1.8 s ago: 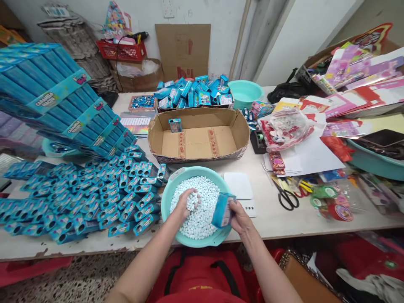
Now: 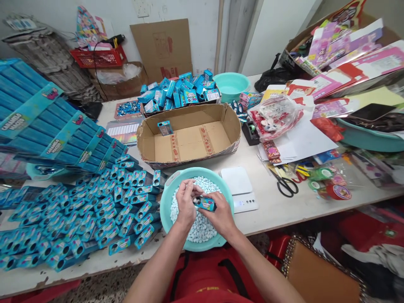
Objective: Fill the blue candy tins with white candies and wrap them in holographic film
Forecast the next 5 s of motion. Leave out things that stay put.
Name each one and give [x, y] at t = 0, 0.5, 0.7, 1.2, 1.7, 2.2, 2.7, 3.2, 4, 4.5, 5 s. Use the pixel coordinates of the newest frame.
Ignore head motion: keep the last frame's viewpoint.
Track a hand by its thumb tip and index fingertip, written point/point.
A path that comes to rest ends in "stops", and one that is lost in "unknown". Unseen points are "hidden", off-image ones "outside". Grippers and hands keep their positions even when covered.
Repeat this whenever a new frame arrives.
blue candy tin: [205, 204] [214, 211] [218, 207] [209, 210] [206, 210] [205, 209] [208, 211] [205, 210] [247, 182] [239, 174] [239, 174]
blue candy tin: [165, 128] [165, 128] [165, 128] [165, 128] [165, 128] [165, 128] [165, 128] [165, 128] [165, 128] [166, 126] [178, 132]
left hand: [194, 181]/[196, 182] [200, 196]/[195, 192] [203, 196]/[201, 199] [192, 184]/[193, 188] [192, 181]/[196, 192] [193, 181]/[197, 192] [209, 189]/[204, 203] [187, 184]/[190, 197] [188, 200]/[189, 195] [166, 130]/[163, 124] [178, 134]/[175, 137]
right hand: [200, 207]/[201, 197] [208, 217]/[212, 206] [213, 211]/[217, 201] [203, 212]/[205, 203] [201, 213]/[202, 204] [202, 212]/[202, 203] [203, 212]/[202, 205] [200, 215]/[202, 205] [241, 181]/[247, 175] unknown

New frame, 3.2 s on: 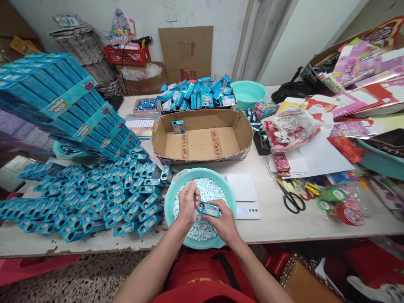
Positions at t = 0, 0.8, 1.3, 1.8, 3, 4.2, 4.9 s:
blue candy tin: [209, 210] [253, 189] [246, 181] [246, 181] [246, 181] [213, 201] [247, 182]
blue candy tin: [179, 127] [179, 127] [181, 124] [193, 131] [285, 208] stops
left hand: [196, 181]/[197, 194] [194, 197]/[194, 193] [180, 128]/[178, 123] [192, 134]/[188, 136] [203, 190]/[200, 194] [202, 172]/[205, 188] [205, 193]/[205, 192]
right hand: [204, 213]/[207, 204] [248, 187]/[254, 183] unknown

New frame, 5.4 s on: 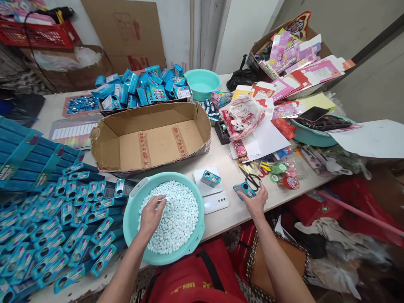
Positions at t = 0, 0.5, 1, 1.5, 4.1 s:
blue candy tin: [244, 191] [252, 193] [254, 201] [251, 200] [203, 205]
left hand: [165, 199]/[166, 197] [182, 183]/[183, 181] [190, 176]/[190, 176] [172, 202]/[171, 202] unknown
right hand: [238, 189]/[259, 180] [248, 191]/[258, 191] [251, 198]/[260, 198] [248, 196]/[257, 197] [200, 205]/[211, 194]

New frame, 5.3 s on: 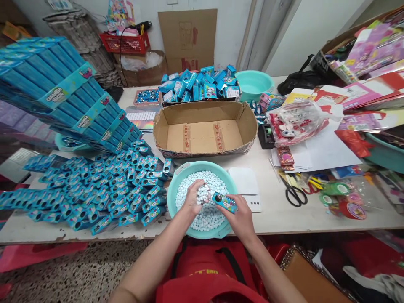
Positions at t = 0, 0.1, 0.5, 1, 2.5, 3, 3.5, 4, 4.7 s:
blue candy tin: [224, 203] [219, 204] [213, 199] [212, 193] [210, 196] [224, 194] [230, 194] [213, 197] [215, 195]
left hand: [205, 180]/[205, 184] [205, 179]/[205, 182] [204, 172]/[204, 177] [202, 167]/[201, 173] [211, 174]/[211, 180] [204, 183]/[204, 183] [206, 182]/[203, 189] [206, 173]/[206, 179] [209, 172]/[209, 178]
right hand: [219, 204]/[224, 197] [213, 205]/[218, 198] [207, 200]/[212, 194] [205, 196]/[209, 190] [206, 195]/[207, 191] [218, 196]/[223, 188] [224, 196]/[230, 189] [209, 199]/[212, 192] [209, 198]/[213, 191]

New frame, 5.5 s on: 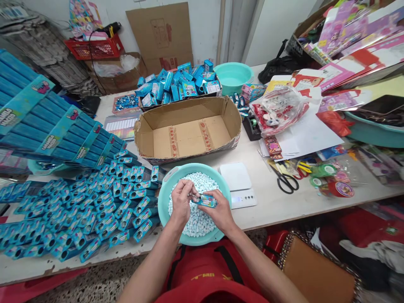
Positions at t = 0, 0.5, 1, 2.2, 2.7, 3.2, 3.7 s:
blue candy tin: [205, 200] [231, 185] [242, 174] [243, 173] [245, 174] [157, 236] [146, 239]
left hand: [191, 181]/[192, 187] [190, 196]/[191, 194] [205, 200]/[201, 200] [189, 185]/[191, 191] [200, 191]/[200, 186] [162, 245]/[161, 230] [154, 236]/[141, 237]
right hand: [200, 204]/[204, 194] [229, 188]/[235, 180] [245, 175]/[254, 166] [241, 176]/[251, 164] [243, 175]/[249, 170] [225, 193]/[230, 179] [241, 211]/[242, 203]

